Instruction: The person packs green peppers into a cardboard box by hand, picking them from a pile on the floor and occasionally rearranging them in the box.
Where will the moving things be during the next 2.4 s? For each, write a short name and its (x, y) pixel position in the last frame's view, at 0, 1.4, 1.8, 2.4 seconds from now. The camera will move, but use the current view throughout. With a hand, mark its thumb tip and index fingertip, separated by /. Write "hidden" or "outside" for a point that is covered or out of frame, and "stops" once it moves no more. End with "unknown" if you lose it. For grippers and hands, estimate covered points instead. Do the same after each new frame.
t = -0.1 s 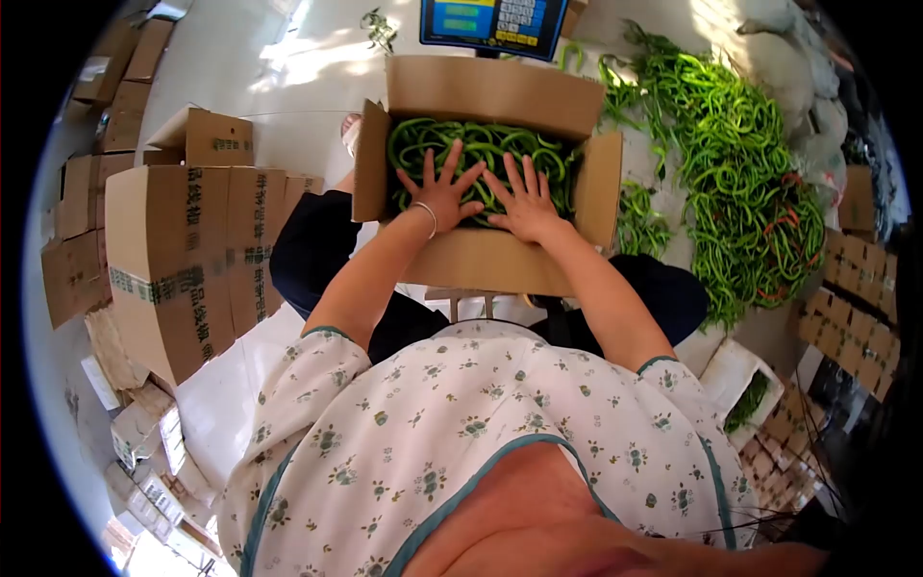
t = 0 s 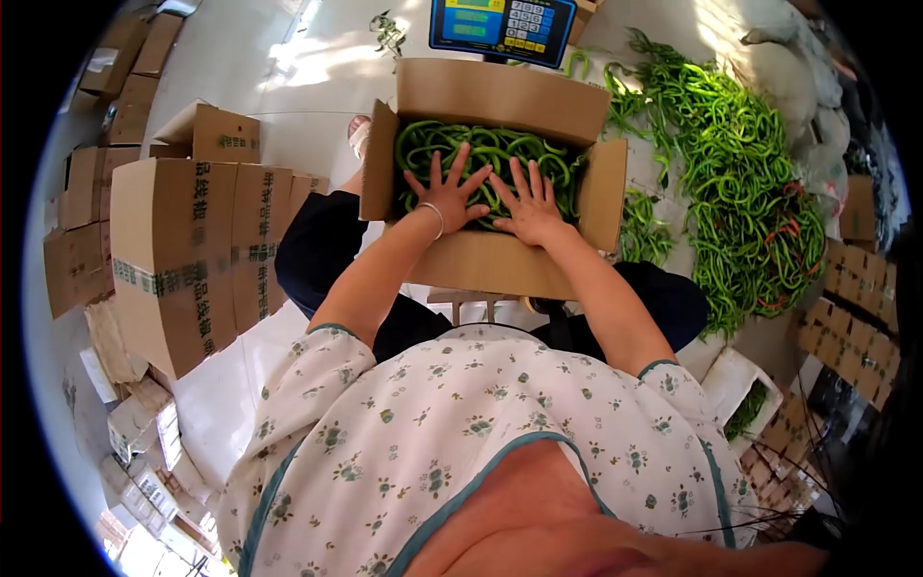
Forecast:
left hand: (484, 209)/(488, 171) (315, 227)/(314, 215) (323, 210)/(319, 202) (465, 179)/(434, 124)
right hand: (498, 221)/(494, 175) (677, 279)/(681, 264) (645, 276)/(652, 261) (606, 252)/(618, 228)

